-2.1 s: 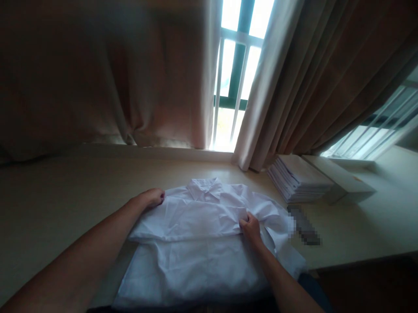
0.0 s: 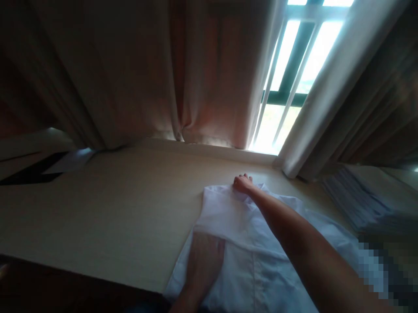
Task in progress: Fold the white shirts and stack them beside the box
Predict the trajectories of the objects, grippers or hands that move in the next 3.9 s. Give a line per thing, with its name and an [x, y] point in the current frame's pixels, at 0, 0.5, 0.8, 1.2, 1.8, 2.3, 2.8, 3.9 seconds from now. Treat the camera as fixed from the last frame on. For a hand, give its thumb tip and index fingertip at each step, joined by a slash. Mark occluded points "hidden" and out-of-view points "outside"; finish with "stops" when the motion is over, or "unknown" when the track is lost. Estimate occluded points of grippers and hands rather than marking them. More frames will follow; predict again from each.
white collared shirt: [251, 246] [254, 244] [253, 243] [253, 244] [269, 260] [269, 262] [264, 255] [254, 248]
left hand: [222, 244]/[219, 235] [229, 232]/[222, 227] [229, 232]/[221, 223] [228, 245]/[219, 228] unknown

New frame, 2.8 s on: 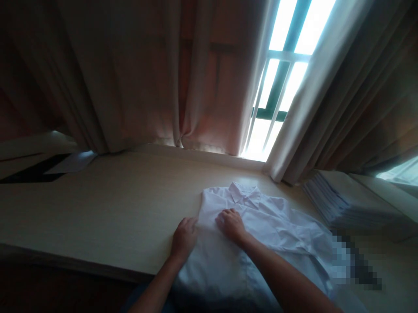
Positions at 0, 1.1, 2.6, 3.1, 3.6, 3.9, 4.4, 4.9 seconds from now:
white collared shirt: [250, 242] [241, 237] [245, 237] [244, 236] [244, 238] stops
left hand: [194, 227]/[199, 220] [187, 226]/[192, 223] [229, 204]/[227, 196] [235, 196]/[231, 187] [221, 193]/[217, 187] [219, 195]/[215, 187] [219, 195]/[216, 195] [212, 217]/[210, 204]
right hand: [217, 218]/[217, 213] [208, 187]/[207, 184] [265, 205]/[260, 200] [254, 195]/[255, 188] [258, 194]/[259, 190] stops

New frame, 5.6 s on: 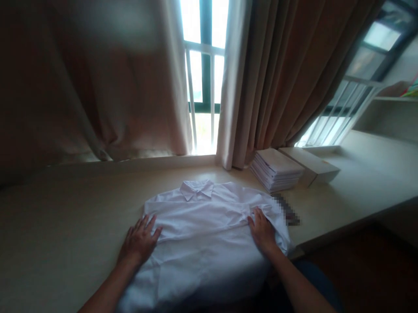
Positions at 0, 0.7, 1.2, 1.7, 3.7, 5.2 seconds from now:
white collared shirt: [205, 239] [200, 238] [198, 240] stops
left hand: [160, 229]/[155, 217] [139, 226]/[136, 232] [133, 235]/[133, 238] [132, 233]/[131, 232] [141, 248]/[148, 230] [141, 247]/[147, 230]
right hand: [250, 218]/[254, 209] [237, 208]/[237, 203] [225, 195]/[226, 193] [231, 202]/[233, 203] [226, 200]/[226, 201] [253, 194]/[253, 189]

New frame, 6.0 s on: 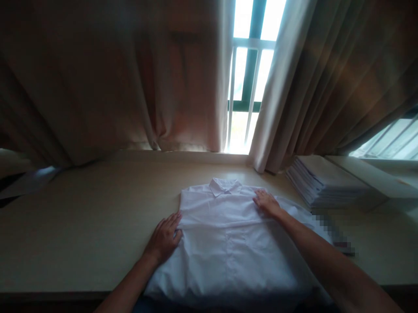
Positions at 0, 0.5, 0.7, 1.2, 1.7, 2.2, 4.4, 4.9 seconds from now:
white collared shirt: [228, 237] [227, 235] [228, 236] [228, 239] [230, 239] [231, 241] [232, 245] [228, 237]
left hand: [180, 231]/[184, 216] [180, 231]/[184, 215] [179, 231]/[182, 216] [179, 230]/[183, 222] [179, 230]/[182, 223] [180, 229]/[181, 221] [256, 209]/[254, 207] [197, 198]/[194, 203]
right hand: [257, 199]/[258, 192] [240, 207]/[241, 195] [228, 220]/[229, 206] [250, 239]/[249, 221] [315, 244]/[321, 234] [334, 285]/[337, 292] [218, 153]/[222, 144] [255, 226]/[251, 213]

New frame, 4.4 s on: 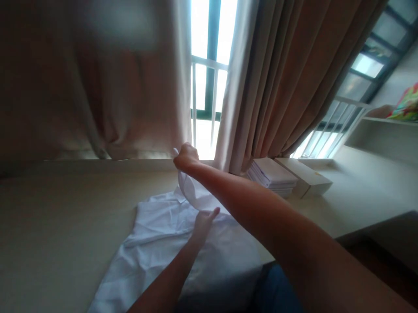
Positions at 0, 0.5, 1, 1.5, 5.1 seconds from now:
white collared shirt: [189, 248] [188, 243] [188, 244] [189, 243] [181, 252]
left hand: [215, 209]/[215, 208] [155, 208]/[152, 215] [135, 228]/[129, 231] [143, 224]/[137, 229] [113, 147]/[112, 147]
right hand: [174, 160]/[179, 152] [214, 225]/[211, 214] [238, 225]/[236, 211] [244, 221]/[241, 215] [202, 209]/[205, 211]

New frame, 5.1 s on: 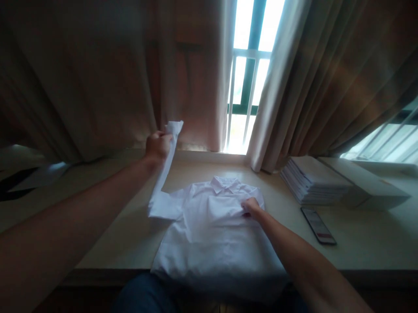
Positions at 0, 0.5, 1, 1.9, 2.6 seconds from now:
white collared shirt: [220, 232] [227, 230] [242, 234] [230, 232] [229, 233]
left hand: [173, 139]/[171, 139] [229, 152]/[228, 153] [252, 168]/[251, 168] [210, 217]/[210, 220] [202, 221]/[200, 221]
right hand: [236, 199]/[239, 201] [259, 200]/[260, 196] [292, 222]/[291, 221] stops

